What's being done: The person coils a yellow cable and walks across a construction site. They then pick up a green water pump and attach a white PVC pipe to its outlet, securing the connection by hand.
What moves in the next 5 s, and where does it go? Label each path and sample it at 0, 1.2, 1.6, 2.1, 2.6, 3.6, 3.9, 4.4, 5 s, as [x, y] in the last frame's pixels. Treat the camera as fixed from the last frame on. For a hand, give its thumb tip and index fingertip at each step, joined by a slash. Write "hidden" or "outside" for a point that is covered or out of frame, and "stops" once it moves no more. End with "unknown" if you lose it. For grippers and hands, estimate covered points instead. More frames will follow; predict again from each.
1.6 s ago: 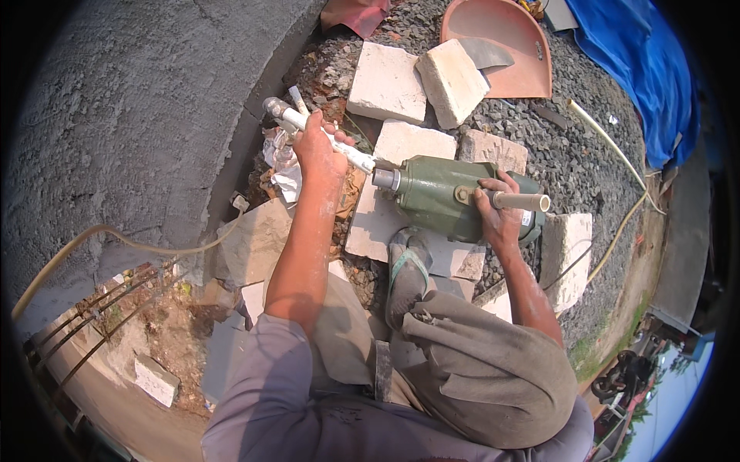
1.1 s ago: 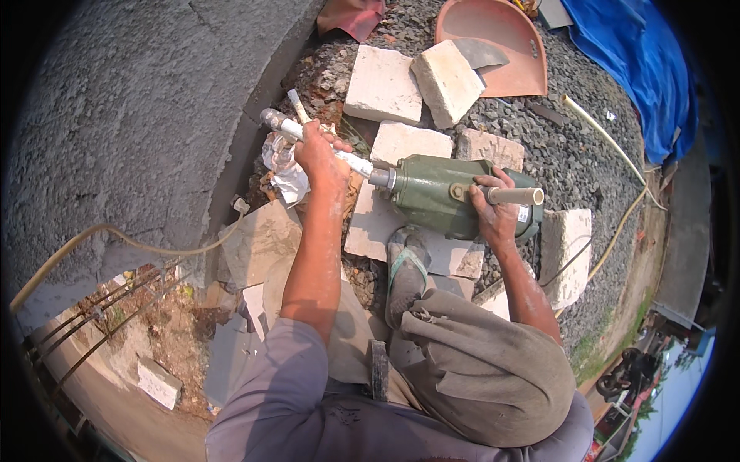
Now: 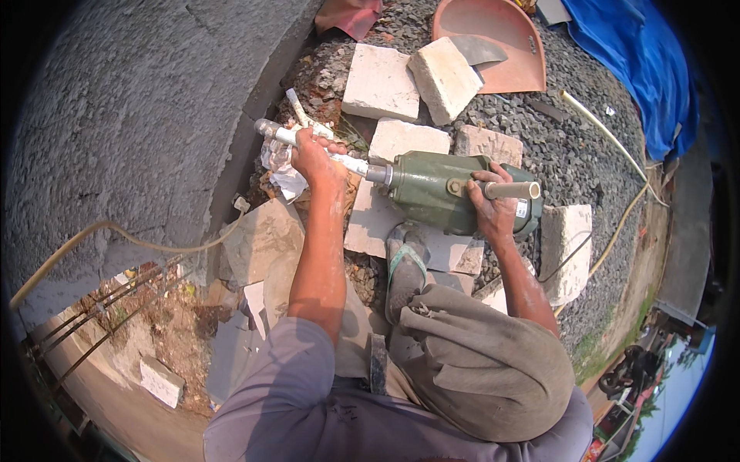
left hand: [308, 128]/[311, 135] [311, 127]/[315, 132] [310, 128]/[314, 136] [308, 128]/[313, 137] [309, 128]/[314, 137] [310, 130]/[316, 137] [311, 130]/[317, 136] [312, 131]/[319, 133] [235, 122]/[248, 121]

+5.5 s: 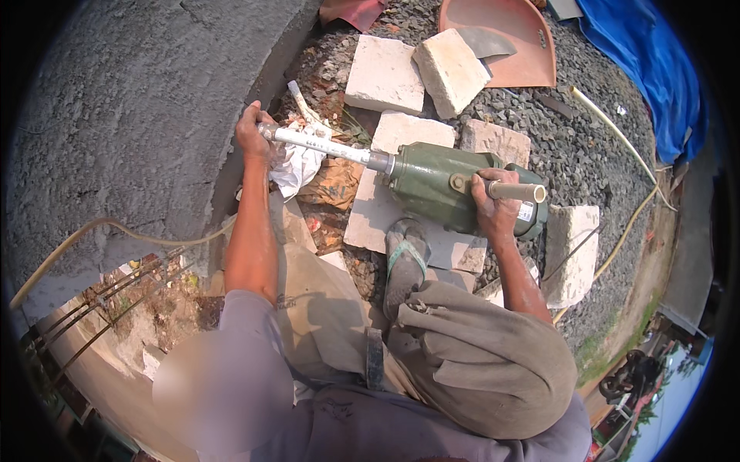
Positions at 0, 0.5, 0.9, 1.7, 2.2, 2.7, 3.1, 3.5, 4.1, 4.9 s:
left hand: [254, 102]/[259, 119] [255, 104]/[261, 115] [262, 99]/[266, 111] [268, 66]/[295, 74] [266, 96]/[278, 113] [281, 110]/[276, 121] [280, 105]/[279, 115] [275, 104]/[274, 117] [263, 89]/[277, 109] [264, 65]/[294, 74]
right hand: [474, 180]/[485, 175] [477, 178]/[486, 174] [475, 177]/[483, 172] [474, 179]/[482, 176] [471, 181]/[481, 172] [553, 194]/[554, 189] [545, 193]/[531, 190] [536, 196]/[531, 189] [485, 205]/[494, 175] [489, 174]/[489, 189]

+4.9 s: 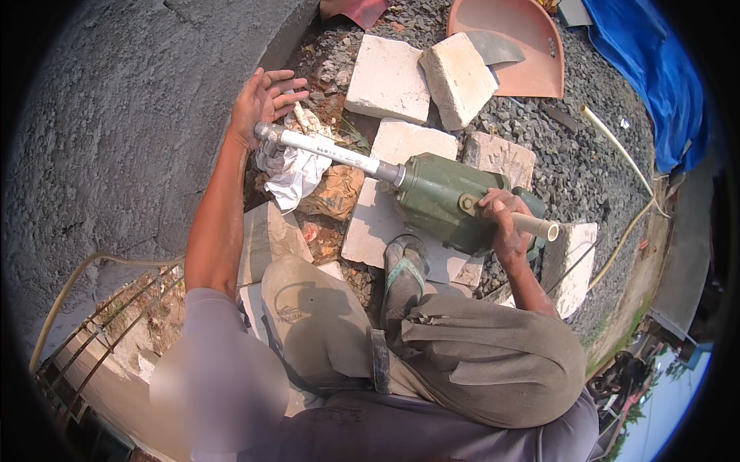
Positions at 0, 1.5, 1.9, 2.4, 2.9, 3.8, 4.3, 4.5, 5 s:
white PVC pipe with elbow fitting: [318, 147] [318, 147] [321, 142] [321, 140] [311, 143] [320, 140] [315, 144] [310, 146] [306, 159]
left hand: [256, 74]/[289, 82] [250, 82]/[277, 81] [255, 122]/[279, 118] [254, 131]/[268, 121] [251, 127]/[262, 119] [265, 151]/[274, 147] [387, 171]/[391, 148] [366, 179]/[392, 157] [385, 178]/[398, 163]
right hand: [495, 203]/[493, 218] [489, 201]/[489, 214] [492, 201]/[489, 206] [489, 200]/[487, 204] [536, 221]/[553, 208] [541, 220]/[543, 215] [539, 225]/[543, 217] [537, 227]/[542, 219] [539, 221]/[530, 212]

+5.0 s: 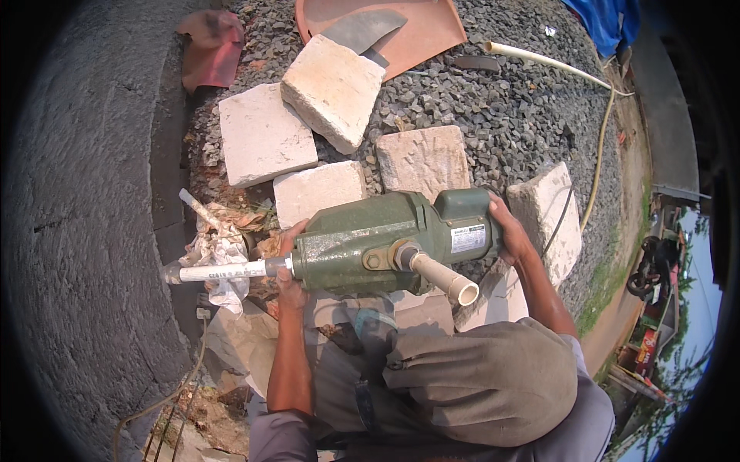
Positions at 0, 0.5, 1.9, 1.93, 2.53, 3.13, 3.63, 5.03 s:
green water pump: [387, 243] [388, 247] [389, 271] [388, 270] [381, 260] [382, 248] [385, 227] [381, 270]
white PVC pipe with elbow fitting: [217, 271] [214, 282] [220, 276] [219, 277] [216, 263] [215, 244] [218, 222] [214, 272]
left hand: [283, 270]/[305, 224] [283, 274]/[310, 233] [283, 276]/[312, 239] [283, 277]/[312, 239] [278, 261]/[309, 230] [280, 257]/[297, 232] [306, 247]/[297, 232] [277, 254]/[290, 245]
right hand: [492, 204]/[481, 193] [495, 234]/[493, 208] [493, 252]/[492, 234] [494, 253]/[492, 235] [494, 228]/[480, 221] [494, 221]/[485, 219] [490, 202]/[484, 200] [489, 257]/[477, 240]

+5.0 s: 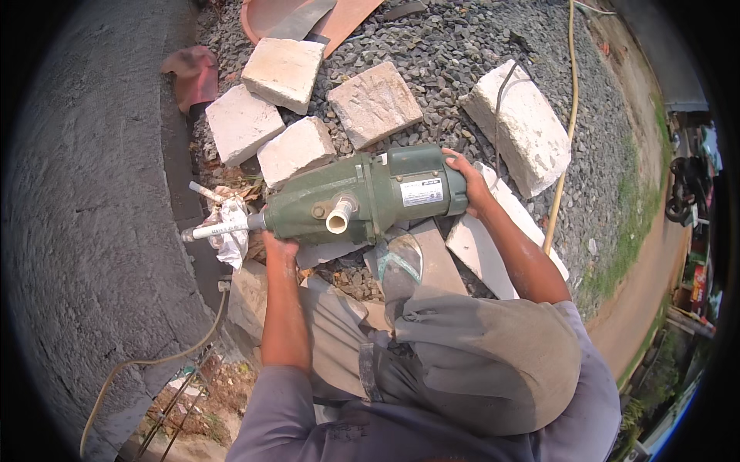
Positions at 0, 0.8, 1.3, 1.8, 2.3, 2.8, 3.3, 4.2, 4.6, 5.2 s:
green water pump: [353, 199] [368, 193] [364, 191] [353, 196] [356, 195] [370, 189] [369, 188] [374, 190] [359, 198] [351, 190]
white PVC pipe with elbow fitting: [216, 230] [231, 218] [232, 216] [225, 220] [220, 225] [217, 234] [220, 231] [223, 236] [214, 233] [210, 234]
left hand: [267, 207]/[277, 199] [262, 224]/[270, 219] [188, 218]/[196, 213] [187, 220]/[192, 215] [216, 229]/[199, 213] [344, 189]/[343, 200] [348, 186]/[350, 194] [322, 206]/[342, 203] [307, 203]/[341, 205] [338, 191]/[336, 206]
right hand: [453, 161]/[443, 153] [461, 153]/[454, 155] [457, 153]/[456, 147] [455, 157]/[447, 158] [450, 160]/[452, 158] [441, 159]/[450, 156] [441, 157]/[449, 153] [442, 156]/[450, 154] [444, 158]/[452, 155] [440, 152]/[447, 150]

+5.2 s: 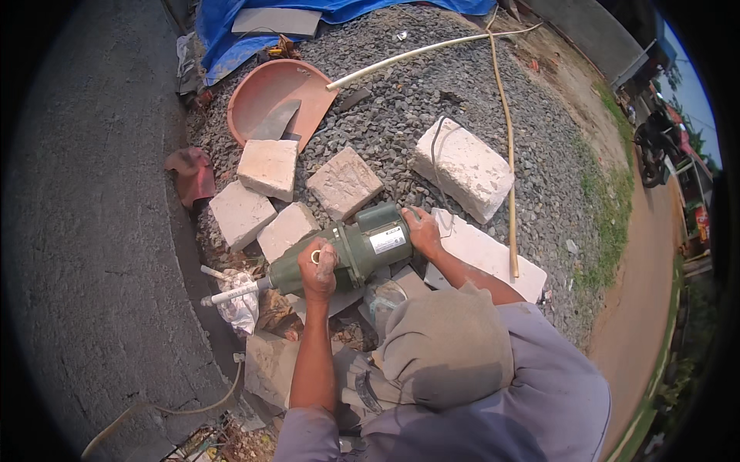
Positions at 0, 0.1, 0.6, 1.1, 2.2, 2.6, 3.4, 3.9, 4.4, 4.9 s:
green water pump: [340, 252] [344, 257] [343, 260] [342, 257] [347, 255] [349, 255] [362, 250] [365, 248] [355, 251] [354, 251]
white PVC pipe with elbow fitting: [231, 293] [235, 286] [236, 291] [234, 292] [237, 290] [240, 290] [252, 291] [249, 291] [242, 293] [241, 295]
left hand: [328, 246]/[329, 260] [346, 241]/[341, 254] [355, 233]/[347, 252] [347, 234]/[341, 254] [329, 265]/[320, 245] [322, 264]/[318, 245] [314, 257]/[324, 255] [313, 248]/[325, 257] [309, 245]/[322, 255] [315, 249]/[308, 254]

